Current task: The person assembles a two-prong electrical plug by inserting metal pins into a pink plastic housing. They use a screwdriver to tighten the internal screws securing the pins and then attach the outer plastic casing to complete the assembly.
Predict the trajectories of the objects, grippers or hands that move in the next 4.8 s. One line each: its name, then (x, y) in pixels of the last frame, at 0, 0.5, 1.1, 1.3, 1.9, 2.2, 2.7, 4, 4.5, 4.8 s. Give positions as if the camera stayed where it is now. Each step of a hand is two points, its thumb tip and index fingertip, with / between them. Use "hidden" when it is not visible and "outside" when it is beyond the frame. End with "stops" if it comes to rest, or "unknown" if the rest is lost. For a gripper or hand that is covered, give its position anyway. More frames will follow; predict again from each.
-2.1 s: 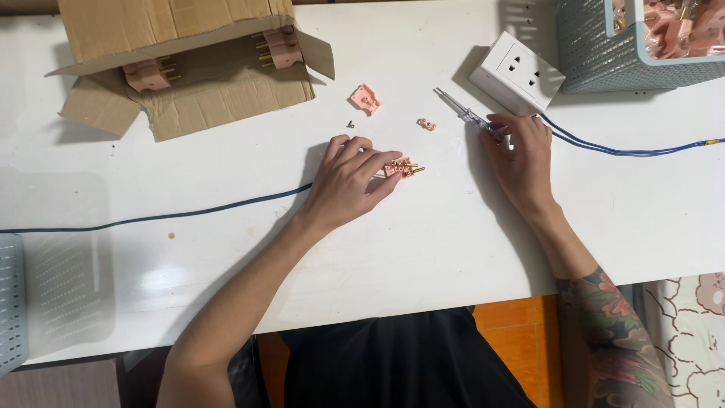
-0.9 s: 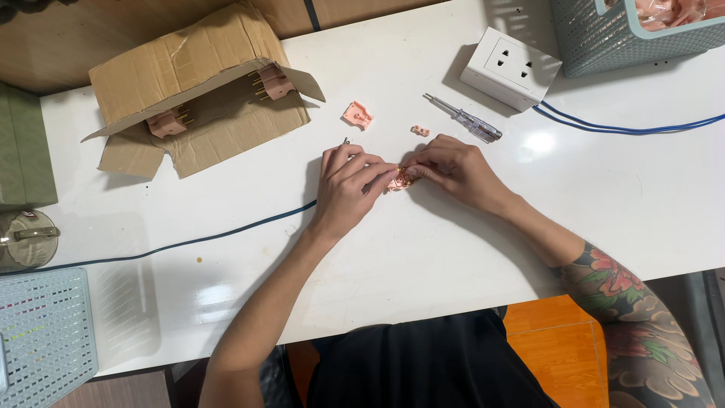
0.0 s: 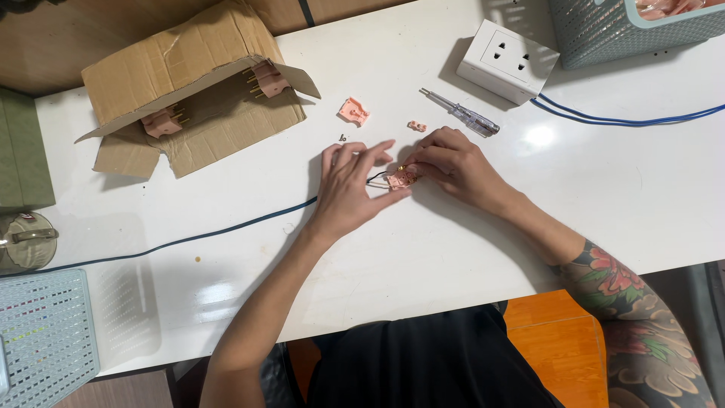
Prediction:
left hand: (408, 191)/(393, 142) (393, 188)/(398, 159) (390, 188)/(396, 172) (389, 187)/(399, 171) (386, 184)/(392, 175) (386, 184)/(394, 172) (384, 187)/(380, 169) (371, 183)/(381, 182) (383, 186)/(389, 167) (395, 184)/(395, 171)
right hand: (412, 167)/(410, 162) (414, 170)/(412, 166) (412, 172)/(411, 167) (412, 170)/(411, 168) (412, 169)/(410, 170) (404, 185)/(401, 166) (403, 181)/(400, 166) (401, 181)/(400, 166) (400, 181)/(398, 165) (404, 187)/(400, 167)

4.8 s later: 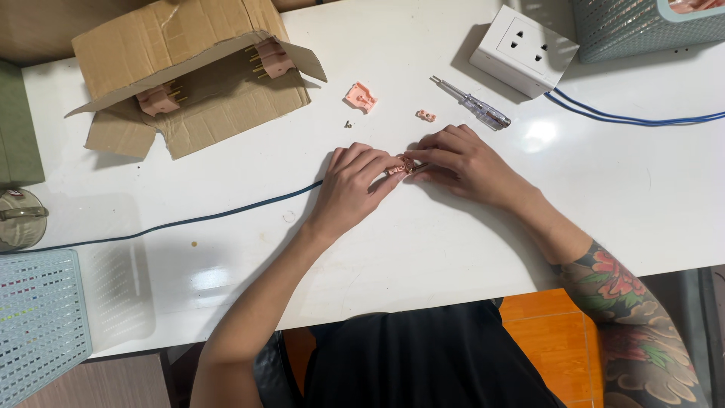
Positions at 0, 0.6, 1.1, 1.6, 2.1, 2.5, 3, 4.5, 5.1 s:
small pink retaining clamp: (425, 116) (425, 116) (425, 116) (425, 116) (425, 116) (420, 134) (413, 157) (395, 163) (398, 164)
left hand: (402, 175)/(402, 162) (395, 169)/(397, 156) (391, 169)/(389, 159) (397, 175)/(390, 174) (391, 176)/(391, 173) (389, 177)/(390, 173) (387, 175)/(388, 174) stops
right hand: (411, 179)/(407, 158) (413, 171)/(411, 159) (411, 173)/(410, 161) (412, 173)/(413, 163) (418, 172)/(414, 145) (431, 117)/(422, 108) (418, 168)/(411, 151) (408, 173)/(398, 168) (413, 174)/(405, 165)

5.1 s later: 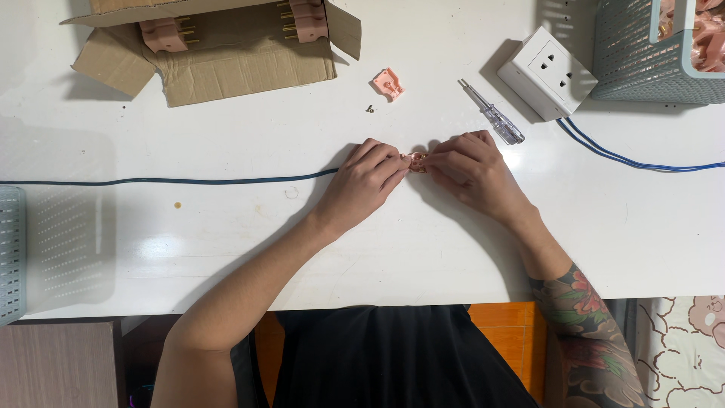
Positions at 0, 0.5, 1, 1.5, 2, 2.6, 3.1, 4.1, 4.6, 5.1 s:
clear-handled screwdriver: (492, 111) (492, 111) (492, 111) (492, 111) (492, 111) (492, 111) (492, 111) (492, 111) (501, 106) (487, 155)
small pink retaining clamp: (418, 160) (422, 160) (419, 160) (452, 133) (438, 144) (419, 159) stops
right hand: (430, 172)/(425, 162) (427, 163)/(425, 152) (428, 160)/(425, 161) (469, 125)/(459, 126) (449, 143)/(451, 132) (421, 169)/(422, 161) (424, 168)/(426, 144) (456, 140)/(458, 123) (493, 123)/(503, 115) (489, 158)/(497, 142)

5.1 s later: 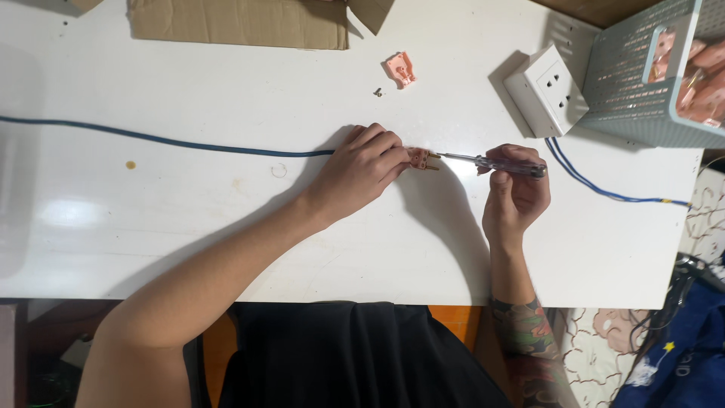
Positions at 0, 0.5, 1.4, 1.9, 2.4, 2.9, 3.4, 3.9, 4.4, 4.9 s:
clear-handled screwdriver: (489, 163) (475, 168) (472, 168) (465, 170) (463, 170) (459, 171) (453, 166) (448, 162) (446, 163) (441, 162)
left hand: (404, 163)/(400, 164) (402, 158)/(402, 161) (401, 159)/(399, 162) (406, 158)/(401, 161) (419, 171)/(422, 145) (422, 168)/(420, 158) stops
right hand: (499, 167)/(505, 152) (477, 172)/(492, 163) (476, 174)/(490, 161) (464, 176)/(479, 159) (458, 175)/(472, 152) (448, 179)/(482, 151) (473, 181)/(462, 160) (461, 170)/(456, 160) (455, 173)/(450, 160) (452, 174)/(438, 166)

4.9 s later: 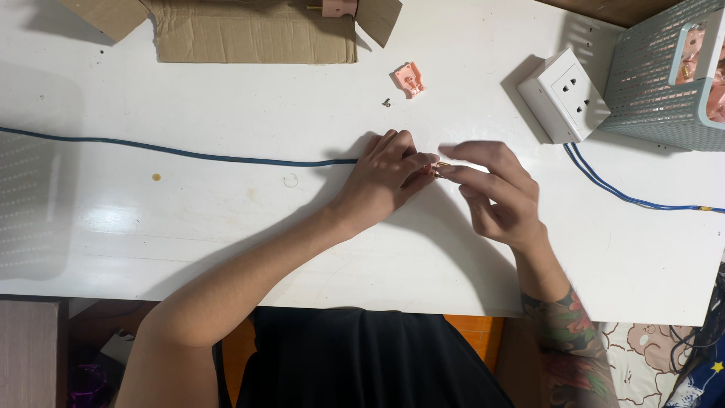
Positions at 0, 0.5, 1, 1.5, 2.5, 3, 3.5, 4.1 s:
clear-handled screwdriver: (445, 171) (450, 176) (446, 174) (458, 172) (495, 153) (480, 104) stops
dark blue power cord: (177, 152) (178, 150) (177, 151) (175, 152) (210, 168) (230, 165) (234, 156) (235, 151)
left hand: (433, 177)/(430, 166) (434, 176)/(433, 165) (435, 178)/(431, 166) (433, 178)/(432, 165) (437, 185)/(437, 165) (429, 196)/(430, 153) (430, 178)/(430, 161) (434, 172)/(421, 159)
right hand: (456, 184)/(442, 175) (474, 203)/(461, 190) (461, 189)/(450, 185) (457, 183)/(468, 165) (512, 167)/(532, 152) (499, 133)/(509, 115) (440, 184)/(450, 163) (435, 182)/(444, 165)

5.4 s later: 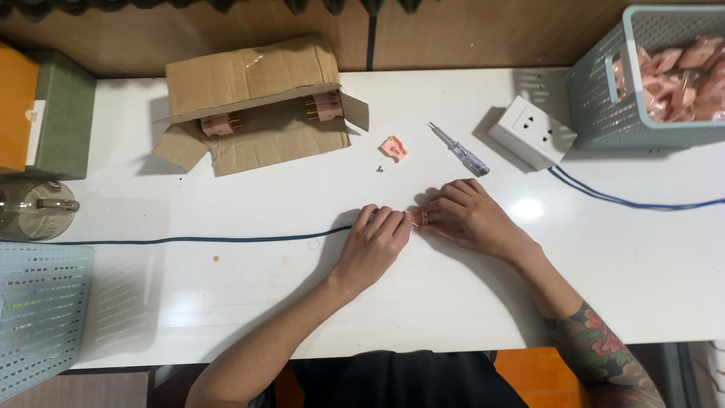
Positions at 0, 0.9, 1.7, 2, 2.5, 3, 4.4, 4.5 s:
pink plug housing with brass pins: (418, 216) (418, 220) (418, 220) (415, 221) (417, 222) (416, 223) (429, 240) (429, 241)
pink plug cover: (393, 147) (450, 180) (425, 217) (419, 217) (420, 220) (419, 220) (431, 236) (431, 237)
left hand: (406, 227)/(409, 219) (406, 224)/(401, 227) (403, 222)/(400, 218) (402, 223)/(401, 219) (406, 229)/(405, 214) (408, 228)/(405, 214) (421, 240)/(419, 236) (419, 240)/(419, 237)
right hand: (426, 228)/(425, 211) (442, 194)/(443, 169) (423, 228)/(425, 205) (419, 227)/(418, 208) (417, 235)/(420, 214) (419, 233)/(416, 218) (431, 233)/(429, 228) (431, 235)/(429, 229)

